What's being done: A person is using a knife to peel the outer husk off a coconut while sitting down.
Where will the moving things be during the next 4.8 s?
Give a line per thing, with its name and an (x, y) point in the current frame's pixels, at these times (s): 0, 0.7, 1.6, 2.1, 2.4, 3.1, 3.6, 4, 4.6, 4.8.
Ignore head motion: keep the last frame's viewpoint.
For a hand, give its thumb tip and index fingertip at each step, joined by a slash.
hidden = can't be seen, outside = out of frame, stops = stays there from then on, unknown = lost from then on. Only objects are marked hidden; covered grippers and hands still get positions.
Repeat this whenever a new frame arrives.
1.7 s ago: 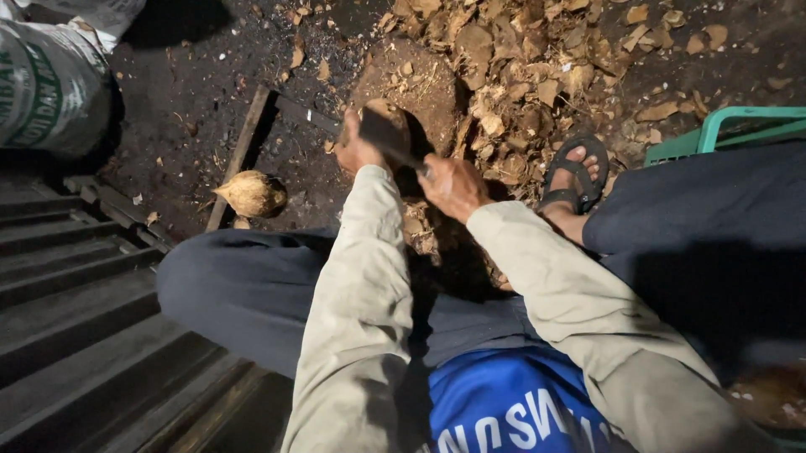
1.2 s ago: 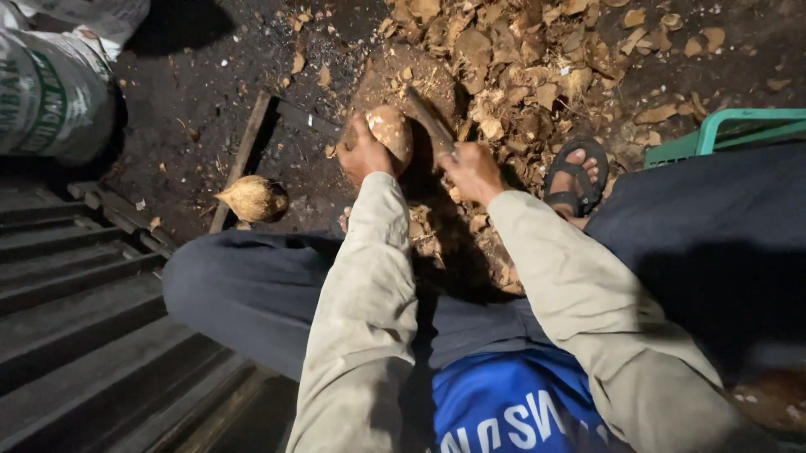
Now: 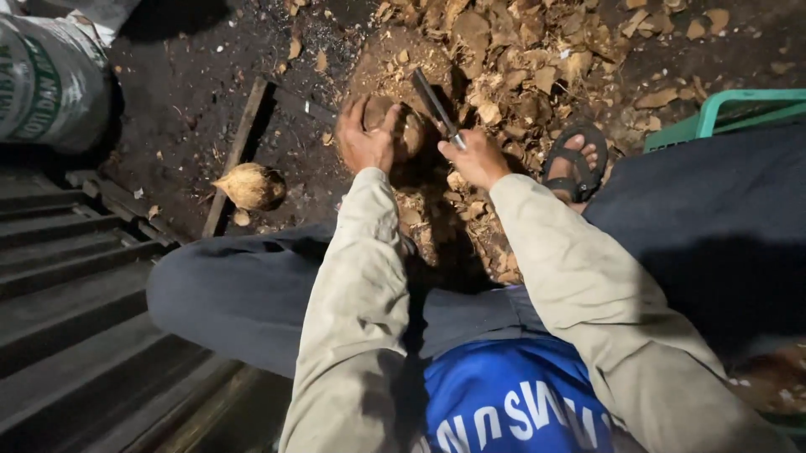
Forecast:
machete-style knife: (440, 111) (450, 83) (439, 128) (445, 83) (426, 124) (438, 129) (445, 89) (448, 63) (441, 91) (454, 89)
left hand: (400, 107)/(368, 97) (368, 90)/(360, 99) (381, 105)/(372, 98) (362, 101)/(350, 112) (370, 99)/(356, 109) (367, 100)/(358, 105) (373, 82)/(376, 97) (371, 86)/(376, 95) stops
right hand: (441, 147)/(456, 162) (441, 122)/(457, 145) (442, 165)/(455, 177) (436, 124)/(455, 148) (430, 162)/(447, 176) (441, 158)/(458, 172) (442, 126)/(452, 150) (435, 113)/(454, 141) (431, 130)/(444, 155) (439, 123)/(449, 152)

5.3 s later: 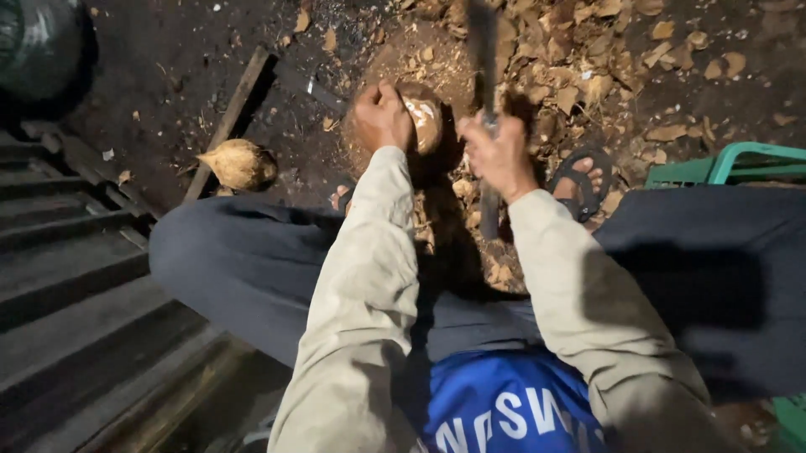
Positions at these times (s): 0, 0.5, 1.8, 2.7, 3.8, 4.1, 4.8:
machete-style knife: (485, 78) (471, 76) (464, 103) (462, 109) (460, 117) (476, 104) (467, 114)
left hand: (383, 83)/(391, 88) (389, 84)/(391, 89) (398, 95)/(397, 104) (415, 101)/(389, 93) (412, 86)/(400, 90) (415, 90)/(398, 90) (396, 98)/(374, 117)
right hand: (462, 122)/(472, 138) (451, 132)/(460, 155) (448, 147)/(459, 167) (455, 144)/(461, 152) (452, 152)/(469, 168) (466, 144)/(474, 153) (463, 152)/(471, 165)

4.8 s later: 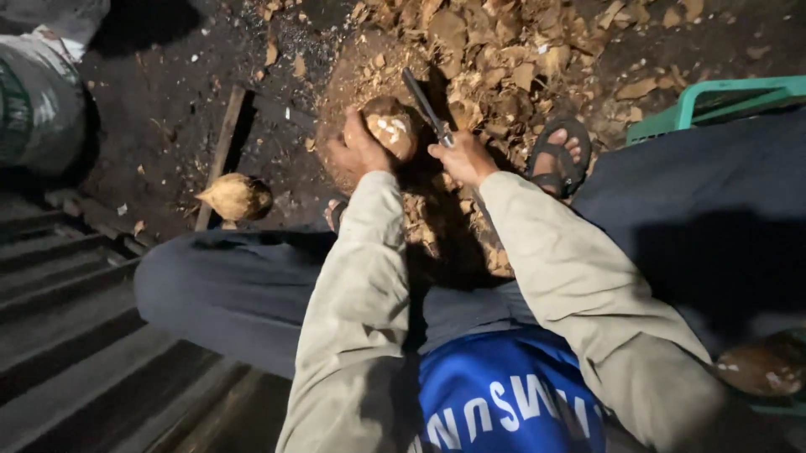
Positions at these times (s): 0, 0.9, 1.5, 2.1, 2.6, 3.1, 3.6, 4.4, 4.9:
brown coconut with white patches: (389, 131) (385, 123) (386, 122) (389, 119) (386, 105) (391, 103) (393, 105) (388, 123) (390, 125)
machete-style knife: (429, 111) (418, 99) (407, 116) (408, 112) (426, 107) (440, 73) (440, 78) (440, 71) (453, 65)
left hand: (356, 108)/(344, 130) (355, 90)/(363, 97) (360, 90)/(367, 96) (363, 89)/(366, 95) (394, 93)/(364, 80) (380, 69)/(367, 72) (383, 75)/(372, 76) (371, 95)/(361, 91) (380, 95)/(368, 90)
right hand: (433, 147)/(443, 159) (423, 142)/(438, 156) (418, 146)/(435, 158) (421, 144)/(435, 157) (417, 142)/(435, 151) (428, 119)/(441, 144) (424, 116)/(438, 140) (429, 117)/(447, 141) (428, 111)/(436, 126)

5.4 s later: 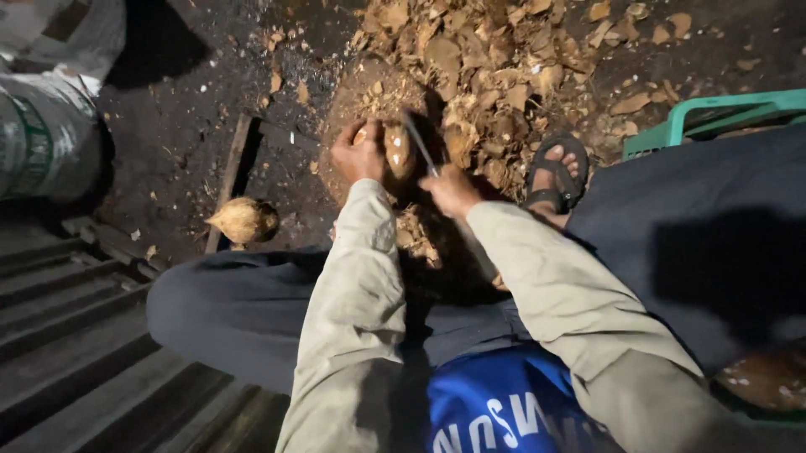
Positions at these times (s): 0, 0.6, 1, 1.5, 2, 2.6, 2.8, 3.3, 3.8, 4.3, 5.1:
brown coconut with white patches: (387, 150) (364, 151) (371, 160) (381, 171) (388, 168) (383, 169) (383, 170) (386, 162) stops
machete-style knife: (422, 147) (407, 153) (415, 154) (422, 128) (427, 108) (422, 147) (425, 131) (417, 147) (428, 148) (413, 141) (418, 135)
left hand: (375, 118)/(365, 119) (336, 134)/(334, 131) (364, 150)/(339, 139) (352, 148)/(355, 149) (363, 146)/(356, 146) (368, 143)/(358, 144) (362, 140)/(343, 158) (358, 136)/(364, 147) (356, 141)/(361, 145) (359, 137)/(365, 144) (359, 132)/(361, 144)
right hand: (421, 183)/(432, 190) (413, 190)/(428, 202) (422, 182)/(434, 189) (419, 164)/(438, 178) (423, 152)/(434, 176) (417, 180)/(433, 197) (424, 167)/(437, 183) (420, 174)/(436, 187) (433, 173)/(446, 188) (417, 173)/(434, 187) (422, 171)/(437, 184)

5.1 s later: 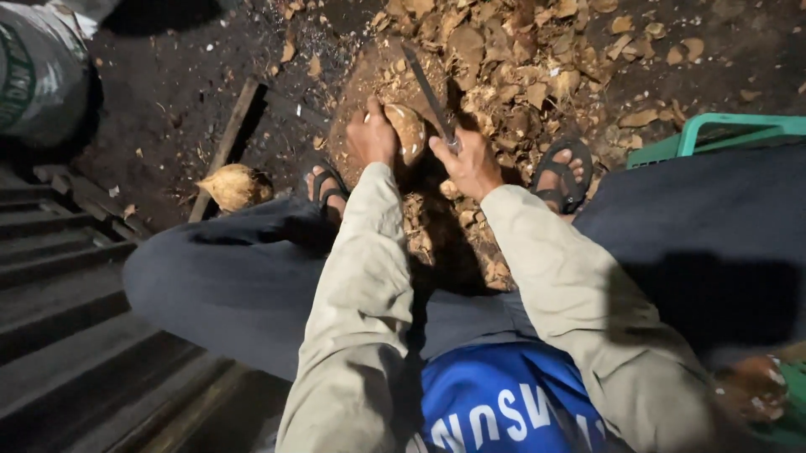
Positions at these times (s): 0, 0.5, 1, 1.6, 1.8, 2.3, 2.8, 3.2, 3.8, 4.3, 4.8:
machete-style knife: (435, 104) (445, 92) (444, 119) (430, 111) (439, 109) (459, 87) (458, 82) (464, 80) (432, 128) (435, 92) (429, 117)
left hand: (375, 95)/(373, 111) (378, 96)/(376, 105) (399, 106)/(371, 111) (373, 96)/(375, 103) stops
right hand: (434, 142)/(447, 158) (436, 131)/(450, 151) (443, 154)/(461, 165) (429, 143)/(444, 158) (431, 145)/(450, 162) (443, 122)/(462, 146) (441, 125)/(457, 152) (441, 119)/(449, 137) (429, 162)/(445, 172) (432, 132)/(449, 147) (427, 139)/(436, 156)

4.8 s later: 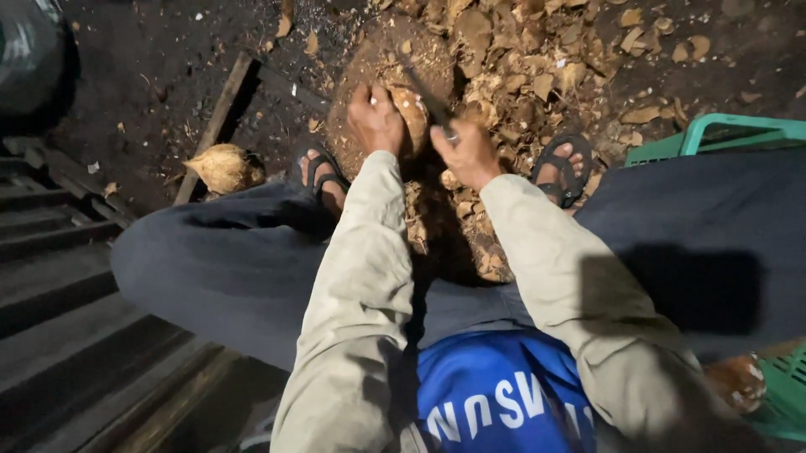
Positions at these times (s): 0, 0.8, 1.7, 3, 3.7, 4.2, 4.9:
machete-style knife: (435, 107) (423, 109) (447, 104) (443, 106) (444, 108) (456, 81) (424, 104)
left hand: (374, 86)/(367, 83) (377, 95)/(379, 97) (376, 95)/(378, 100) (377, 96)/(377, 104) (373, 95)/(375, 103) (358, 95)/(362, 106) (371, 91)/(371, 96)
right hand: (432, 129)/(440, 147) (428, 147)/(442, 160) (441, 139)/(449, 151) (429, 137)/(451, 128) (430, 141)/(446, 163) (451, 113)/(462, 129) (427, 136)/(442, 156)

